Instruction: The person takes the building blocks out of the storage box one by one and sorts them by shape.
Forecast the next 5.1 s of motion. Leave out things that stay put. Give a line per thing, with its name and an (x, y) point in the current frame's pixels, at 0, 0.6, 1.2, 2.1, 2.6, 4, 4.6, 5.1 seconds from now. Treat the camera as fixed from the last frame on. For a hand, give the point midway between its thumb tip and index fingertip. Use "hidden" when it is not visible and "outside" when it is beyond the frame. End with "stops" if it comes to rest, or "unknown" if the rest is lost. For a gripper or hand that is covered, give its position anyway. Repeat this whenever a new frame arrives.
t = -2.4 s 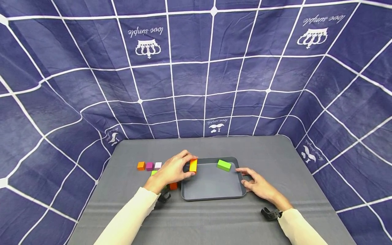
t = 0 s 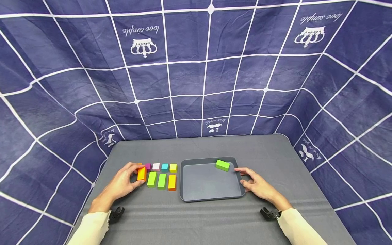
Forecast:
left hand: (140, 176) (141, 182) (140, 181) (159, 171) (183, 169) (225, 170) (224, 176) (224, 174)

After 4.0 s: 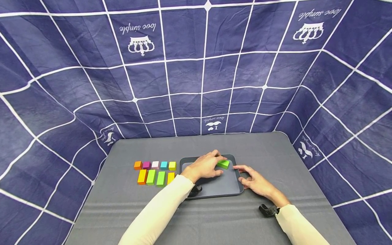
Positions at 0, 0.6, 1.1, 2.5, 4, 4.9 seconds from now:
green rectangular block: (224, 164) (220, 168) (220, 167) (213, 167) (170, 165) (149, 167)
left hand: (224, 168) (222, 174) (222, 172) (214, 171) (169, 168) (148, 170)

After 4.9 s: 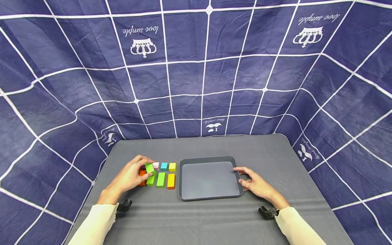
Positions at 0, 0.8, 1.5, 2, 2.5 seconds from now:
green rectangular block: (149, 168) (137, 172) (133, 175) (132, 179) (133, 179)
left hand: (148, 170) (136, 173) (132, 176) (131, 181) (131, 182)

